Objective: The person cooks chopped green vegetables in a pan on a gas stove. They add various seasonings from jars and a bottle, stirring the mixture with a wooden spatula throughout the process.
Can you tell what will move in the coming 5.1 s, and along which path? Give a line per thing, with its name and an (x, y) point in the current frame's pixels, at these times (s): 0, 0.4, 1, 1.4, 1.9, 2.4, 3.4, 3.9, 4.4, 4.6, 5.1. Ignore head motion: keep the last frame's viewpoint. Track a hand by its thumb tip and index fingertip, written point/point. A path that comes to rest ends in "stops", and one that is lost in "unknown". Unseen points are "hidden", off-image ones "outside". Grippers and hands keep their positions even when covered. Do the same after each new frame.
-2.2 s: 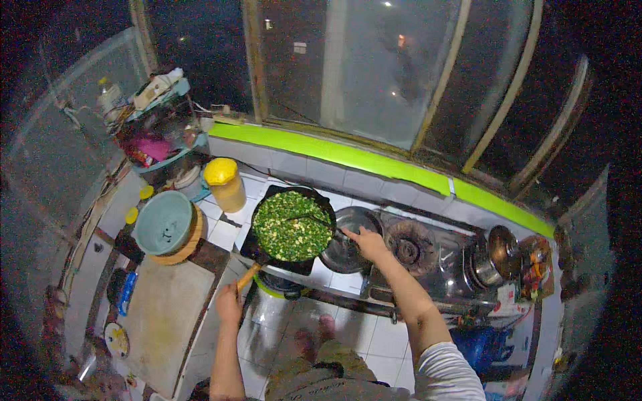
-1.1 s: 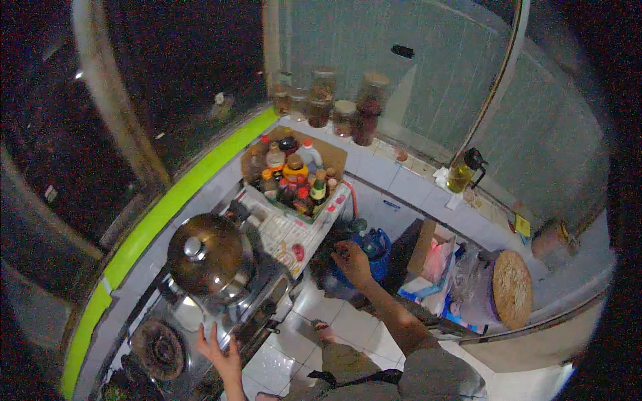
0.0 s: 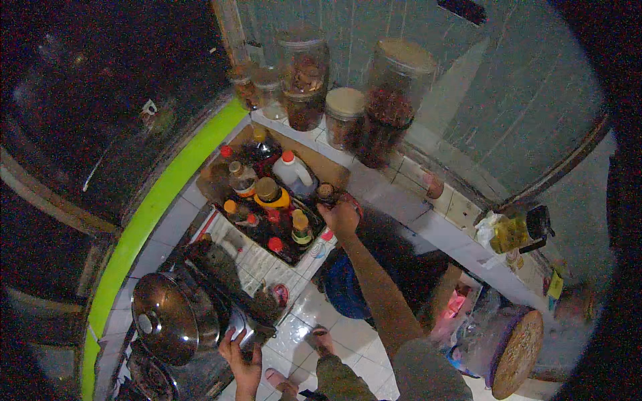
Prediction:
glass spice shaker with brown perforated top: (326, 195) (333, 190) outside hidden hidden outside outside stops
left hand: (257, 349)/(243, 335) (254, 352)/(237, 339) outside unknown
right hand: (320, 207)/(337, 200) (330, 198)/(350, 190) outside/(158, 384) outside outside outside outside outside outside stops

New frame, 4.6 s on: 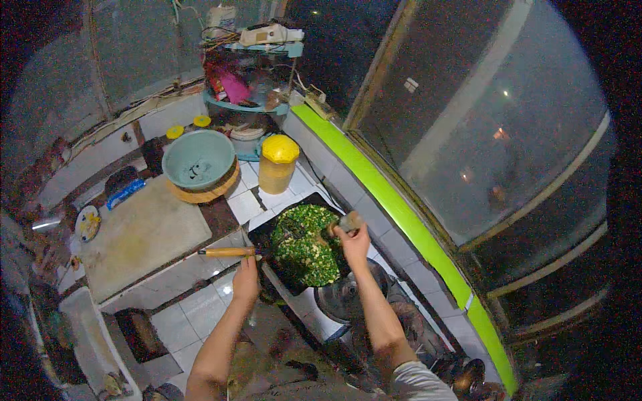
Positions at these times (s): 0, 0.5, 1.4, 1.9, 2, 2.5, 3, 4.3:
glass spice shaker with brown perforated top: (345, 225) (354, 229) (356, 241) (352, 245) (348, 244) (337, 240) (344, 233) (351, 217)
left hand: (253, 278)/(250, 256) (259, 274)/(254, 248) (330, 264)/(331, 238) (335, 272)/(327, 244) (334, 274)/(324, 246) (320, 265)/(314, 239) (299, 258)/(291, 233) (294, 249)/(286, 224)
right hand: (339, 228)/(354, 219) (344, 235)/(359, 225) (343, 245)/(358, 236) (336, 249)/(350, 240) (337, 250)/(351, 241) (328, 246)/(343, 232) (331, 240)/(349, 226) (336, 221)/(355, 208)

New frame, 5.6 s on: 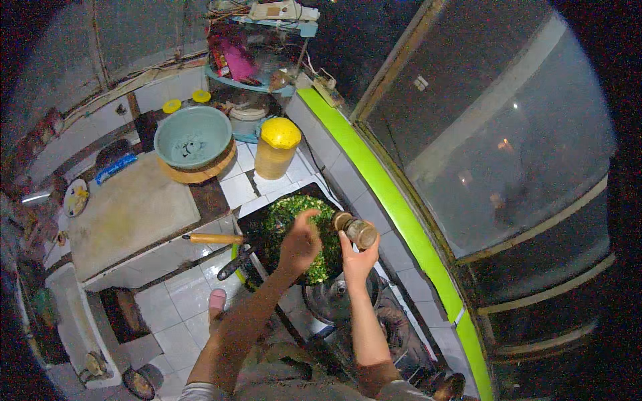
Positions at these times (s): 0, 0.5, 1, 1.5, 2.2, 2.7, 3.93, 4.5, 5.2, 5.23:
glass spice shaker with brown perforated top: (356, 230) (368, 233) (343, 253) (345, 240) (337, 234) (341, 232) (350, 246) (347, 234) (330, 231) (335, 234)
left hand: (318, 240)/(321, 218) (286, 244)/(284, 218) (284, 258)/(279, 233) (301, 270)/(296, 242) (313, 253)/(317, 227) (305, 250)/(305, 225) (320, 253)/(323, 232) (309, 241)/(307, 219) (284, 258)/(278, 230) (286, 257)/(281, 229)
right hand: (342, 233)/(363, 222) (354, 235)/(374, 227) (329, 254)/(349, 243) (358, 244)/(350, 240) (325, 239)/(345, 228) (328, 235)/(349, 224) (333, 244)/(352, 237) (334, 238)/(354, 227) (324, 235)/(337, 226) (328, 234)/(340, 225)

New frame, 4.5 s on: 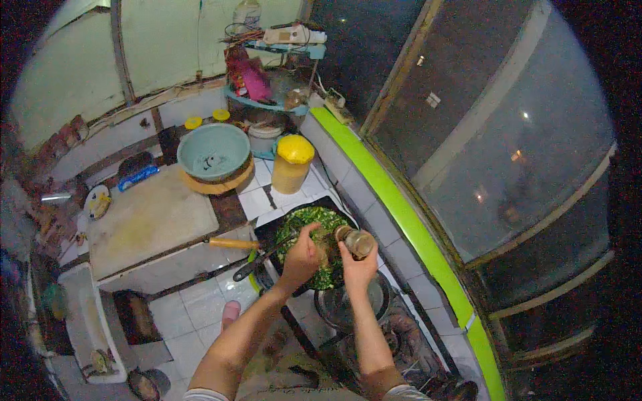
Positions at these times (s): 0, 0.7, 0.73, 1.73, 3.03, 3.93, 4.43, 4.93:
glass spice shaker with brown perforated top: (355, 241) (340, 240) (345, 243) (358, 244) (362, 243) (343, 241) (356, 237) (354, 241)
left hand: (319, 247)/(318, 227) (295, 263)/(290, 235) (297, 262)/(293, 234) (349, 260)/(349, 239) (322, 263)/(322, 237) (302, 264)/(297, 239) (326, 258)/(331, 235) (358, 252)/(358, 242)
right hand: (343, 244)/(362, 234) (334, 243)/(347, 236) (338, 242)/(350, 235) (370, 249)/(364, 242) (367, 246)/(367, 242) (333, 242)/(351, 234) (347, 239)/(357, 233) (368, 244)/(344, 236)

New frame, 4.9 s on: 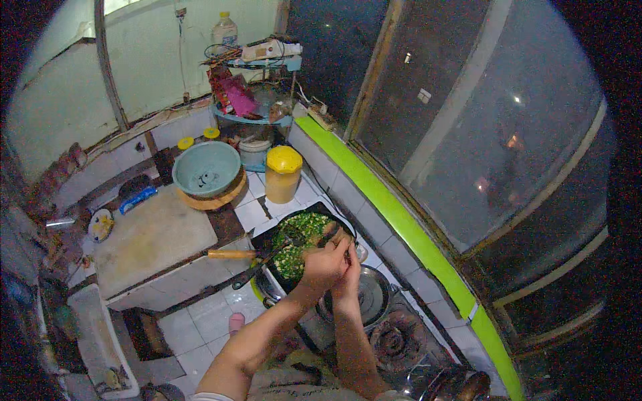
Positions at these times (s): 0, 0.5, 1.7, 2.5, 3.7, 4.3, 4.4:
glass spice shaker with brown perforated top: (344, 242) (358, 234) (340, 237) (352, 244) (340, 239) (353, 250) (343, 249)
left hand: (349, 252)/(348, 243) (330, 254)/(333, 233) (287, 271)/(280, 258) (305, 273)/(302, 249) (276, 266)/(266, 245) (290, 284)/(284, 264) (295, 285)/(289, 266)
right hand: (357, 243)/(334, 238) (347, 239)/(364, 229) (330, 242)/(345, 235) (350, 242)/(356, 239) (332, 243)/(349, 235) (356, 248)/(354, 246) (356, 251)/(347, 249)

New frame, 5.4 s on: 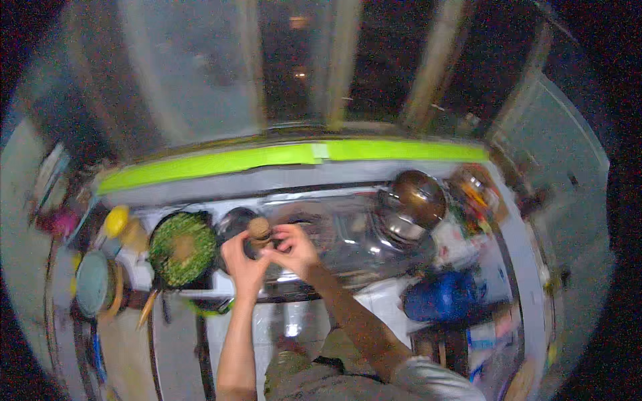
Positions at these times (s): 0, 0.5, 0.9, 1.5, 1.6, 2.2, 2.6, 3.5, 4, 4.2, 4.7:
glass spice shaker with brown perforated top: (261, 235) (478, 234) (501, 222) hidden hidden hidden hidden hidden hidden hidden hidden
black-handled spatula: (164, 290) (164, 290) (164, 290) (164, 290) (164, 290) (164, 290) (164, 290) (202, 253) (185, 225) (183, 216) (204, 221)
left hand: (268, 247)/(246, 236) (472, 247)/(470, 228) (476, 237)/(473, 222) (448, 240)/(447, 225) (435, 247)/(434, 231) (234, 348)/(216, 341) (170, 319)/(161, 321) (172, 305)/(172, 304) (183, 321)/(176, 318) (186, 321)/(178, 318) (188, 320)/(185, 322)
right hand: (266, 249)/(277, 231) (475, 237)/(482, 230) (496, 221)/(502, 221) (493, 224)/(491, 222) (495, 229)/(494, 228) (285, 304)/(280, 290) (182, 314)/(186, 312) (221, 252)/(218, 239) (207, 223)/(208, 210) (206, 218)/(205, 208) (221, 217)/(227, 218)

